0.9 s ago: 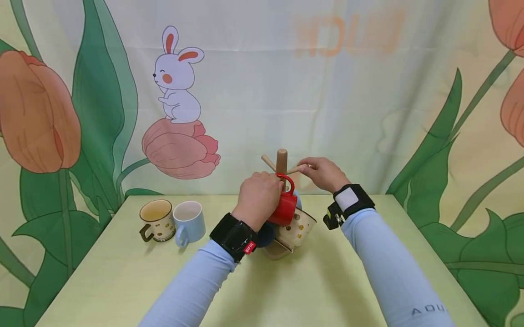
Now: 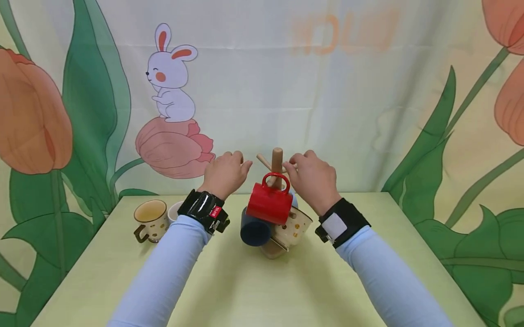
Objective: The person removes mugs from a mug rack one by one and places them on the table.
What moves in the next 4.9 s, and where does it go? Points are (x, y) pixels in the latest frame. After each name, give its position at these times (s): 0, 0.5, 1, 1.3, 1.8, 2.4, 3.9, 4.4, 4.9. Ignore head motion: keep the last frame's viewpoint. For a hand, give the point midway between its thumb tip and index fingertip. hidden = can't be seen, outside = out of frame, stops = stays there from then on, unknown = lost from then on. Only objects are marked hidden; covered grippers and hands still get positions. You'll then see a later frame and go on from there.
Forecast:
red mug: (269, 203) (260, 203) (263, 204) (260, 203) (266, 201) (275, 199) (290, 193) (288, 193) (293, 192)
dark blue mug: (255, 230) (256, 230) (257, 230) (256, 230) (259, 229) (263, 228) (275, 228) stops
wooden mug rack: (277, 183) (277, 171) (278, 169) (277, 168) (276, 169) (276, 175) (276, 187) stops
left hand: (243, 164) (257, 160) (262, 161) (261, 162) (258, 162) (255, 165) (257, 170) stops
right hand: (280, 167) (264, 187) (266, 185) (266, 186) (270, 183) (278, 180) (283, 169) stops

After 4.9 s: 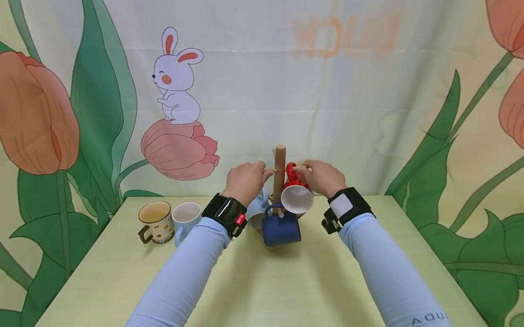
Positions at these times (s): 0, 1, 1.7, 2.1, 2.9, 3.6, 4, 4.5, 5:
red mug: (296, 194) (296, 194) (296, 194) (296, 194) (296, 194) (291, 195) (290, 195) (299, 191) (316, 192)
left hand: (261, 174) (258, 176) (248, 183) (240, 192) (235, 223) (234, 226) stops
right hand: (287, 168) (287, 168) (290, 167) (305, 172) (297, 191) (288, 194) (287, 195) (292, 192) (305, 194)

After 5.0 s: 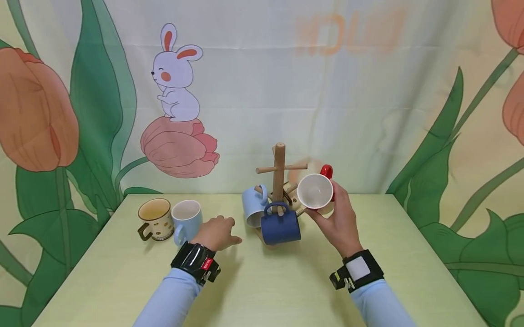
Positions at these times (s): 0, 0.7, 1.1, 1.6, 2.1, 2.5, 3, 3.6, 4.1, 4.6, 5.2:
red mug: (316, 191) (323, 225) (311, 237) (306, 243) (294, 254) (283, 267) (282, 270) (282, 264) (265, 243) (242, 223) (222, 209)
left hand: (234, 226) (234, 230) (237, 227) (247, 224) (258, 228) (267, 243) (262, 248) (260, 249) (243, 233) (223, 219) (210, 211)
right hand: (305, 193) (311, 213) (300, 223) (296, 228) (286, 237) (276, 245) (275, 247) (279, 240) (293, 221) (303, 224) (304, 240)

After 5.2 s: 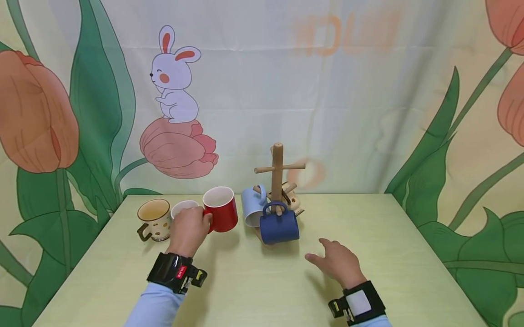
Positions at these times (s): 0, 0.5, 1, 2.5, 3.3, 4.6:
left hand: (209, 211) (211, 214) (211, 217) (212, 208) (237, 193) (252, 187)
right hand: (303, 240) (302, 241) (303, 241) (301, 238) (293, 217) (272, 208)

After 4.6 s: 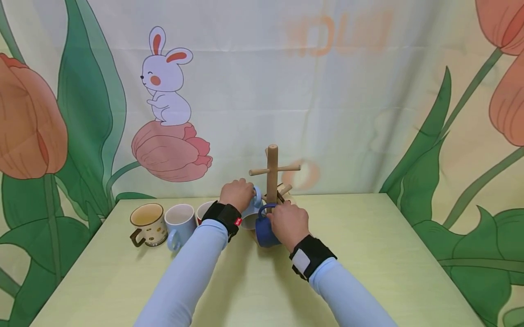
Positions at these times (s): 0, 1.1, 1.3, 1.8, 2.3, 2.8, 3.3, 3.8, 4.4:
dark blue mug: (267, 231) (275, 229) (276, 229) (280, 226) (284, 224) (287, 221) (289, 219) stops
left hand: (248, 189) (248, 192) (248, 193) (245, 194) (246, 196) (248, 198) (251, 200) (253, 201) (250, 209)
right hand: (268, 210) (275, 210) (276, 209) (279, 207) (281, 204) (283, 203) (285, 201) (286, 201) (294, 199)

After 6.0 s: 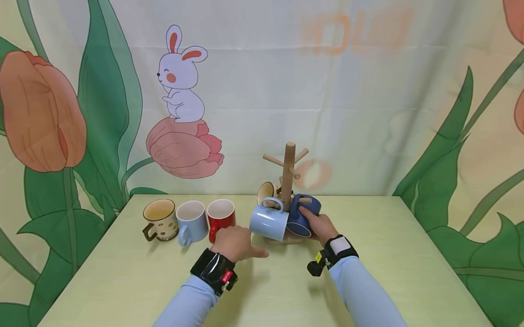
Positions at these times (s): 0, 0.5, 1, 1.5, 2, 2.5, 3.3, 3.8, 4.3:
dark blue mug: (303, 216) (306, 215) (312, 214) (317, 214) (324, 217) (318, 228) (303, 233) (294, 238) (293, 239)
left hand: (252, 242) (253, 244) (252, 245) (252, 244) (252, 245) (252, 248) (266, 245) (275, 245) (275, 246)
right hand: (295, 207) (300, 206) (305, 205) (309, 205) (318, 209) (312, 216) (295, 227) (288, 232) (286, 233)

